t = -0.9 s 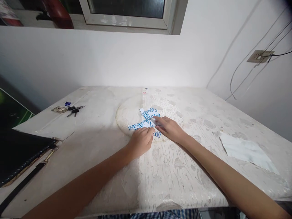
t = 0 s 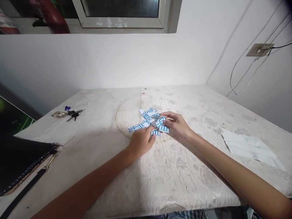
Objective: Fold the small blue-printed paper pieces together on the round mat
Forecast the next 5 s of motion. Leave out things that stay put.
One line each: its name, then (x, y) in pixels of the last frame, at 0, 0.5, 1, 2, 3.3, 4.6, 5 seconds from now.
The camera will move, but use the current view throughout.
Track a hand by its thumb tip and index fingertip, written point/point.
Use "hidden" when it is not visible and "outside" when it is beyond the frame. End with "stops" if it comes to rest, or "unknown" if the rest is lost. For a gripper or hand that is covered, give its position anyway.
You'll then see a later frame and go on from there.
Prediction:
blue-printed paper piece: (162, 125) (156, 128) (158, 127) (158, 132) hidden hidden hidden
left hand: (154, 135)/(154, 132) (157, 134)/(150, 137) (151, 133)/(150, 136) (154, 134)/(154, 133) (153, 134)/(154, 131) (150, 136)/(154, 133) (153, 133)/(154, 134)
right hand: (163, 121)/(161, 115) (160, 125)/(155, 120) (162, 129)/(159, 125) (165, 133)/(158, 130) (164, 130)/(166, 132) (163, 133)/(158, 133) (161, 135)/(158, 135)

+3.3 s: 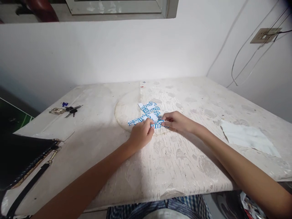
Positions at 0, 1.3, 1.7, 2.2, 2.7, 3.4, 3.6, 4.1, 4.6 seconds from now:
right hand: (163, 124)/(165, 125) (162, 126)/(157, 126) (160, 128)/(157, 128) (166, 122)/(161, 120) (167, 119)/(162, 119) (161, 123)/(157, 122) (162, 118)/(157, 116) (162, 123)/(155, 116) (163, 122)/(157, 112)

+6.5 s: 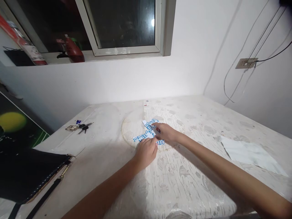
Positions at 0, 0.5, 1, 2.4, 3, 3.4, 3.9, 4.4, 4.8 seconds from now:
stack of blue-printed paper pieces: (160, 142) (159, 142) (159, 143) (162, 143) (162, 143) (163, 144) (162, 143) (159, 140) (154, 136)
blue-printed paper piece: (156, 130) (161, 131) (159, 142) hidden hidden hidden hidden hidden hidden
blue-printed paper piece: hidden hidden hidden (157, 133) (158, 135) (160, 134) (165, 129) (166, 130) (165, 132)
left hand: (156, 143)/(156, 144) (156, 143)/(157, 142) (161, 147)/(158, 141) (159, 145)/(158, 147) (159, 145)/(158, 148) (159, 145)/(158, 147) (159, 144)/(158, 144) (157, 142)/(156, 142) (153, 137)/(153, 138)
right hand: (157, 137)/(151, 126) (163, 133)/(159, 130) (165, 142)/(162, 143) (165, 132)/(161, 130) (162, 134)/(156, 128) (162, 137)/(155, 126) (167, 131)/(163, 124) (166, 130)/(165, 125) (165, 131)/(166, 126)

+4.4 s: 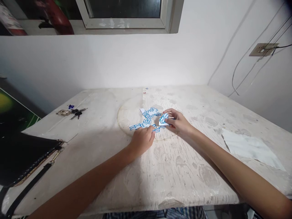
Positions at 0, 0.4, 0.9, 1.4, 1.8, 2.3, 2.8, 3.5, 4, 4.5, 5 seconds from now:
stack of blue-printed paper pieces: (156, 130) (151, 126) (152, 126) (153, 127) (154, 131) (155, 131) stops
blue-printed paper piece: (164, 120) (164, 122) (163, 124) (169, 118) (159, 128) (158, 130) (158, 132) hidden hidden hidden hidden
blue-printed paper piece: hidden hidden hidden hidden (165, 135) (166, 142) stops
left hand: (153, 132)/(153, 131) (149, 126)/(150, 127) (149, 124)/(151, 124) (150, 128)/(151, 130) (154, 135)/(154, 129) (154, 134)/(154, 131) (152, 135)/(154, 134) (153, 133)/(155, 134) (151, 131)/(154, 135) (153, 135)/(154, 133) (152, 136)/(154, 133)
right hand: (165, 120)/(163, 115) (164, 120)/(165, 116) (164, 124)/(162, 123) (168, 119)/(169, 121) (158, 131)/(161, 131) (160, 132)/(156, 129) (163, 132)/(160, 131) (160, 133)/(154, 134) (161, 134)/(157, 132) (161, 133)/(159, 132) (163, 132)/(160, 132)

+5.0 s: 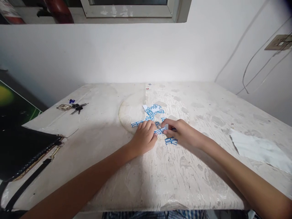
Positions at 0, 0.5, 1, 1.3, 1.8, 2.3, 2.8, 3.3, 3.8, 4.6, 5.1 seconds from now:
blue-printed paper piece: (171, 141) (171, 141) (171, 141) (171, 141) (171, 139) (164, 133) (163, 130) hidden hidden hidden hidden
right hand: (166, 131)/(163, 130) (168, 133)/(167, 130) (166, 133)/(167, 134) (164, 131)/(161, 129) (174, 141)/(164, 132) (165, 132)/(165, 133) (169, 127)/(164, 127) (164, 132)/(164, 131) (168, 131)/(160, 127) (171, 128)/(162, 124) (169, 124)/(167, 124)

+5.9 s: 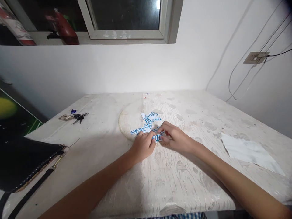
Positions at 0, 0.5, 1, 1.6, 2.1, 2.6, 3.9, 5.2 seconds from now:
stack of blue-printed paper pieces: (157, 138) (160, 138) (160, 138) (159, 136) (158, 139) (161, 144) (167, 153) (167, 153)
left hand: (153, 139)/(156, 138) (154, 141)/(155, 143) (154, 140)/(156, 141) (154, 139)/(156, 139) (155, 139)/(156, 140) (155, 145)/(158, 147) (161, 153)/(163, 156) (161, 153)/(163, 156)
right hand: (163, 139)/(158, 136) (164, 131)/(158, 127) (164, 131)/(158, 129) (164, 134)/(158, 131) (161, 134)/(157, 131) (157, 132)/(151, 129) (159, 139)/(151, 132) (161, 140)/(158, 140)

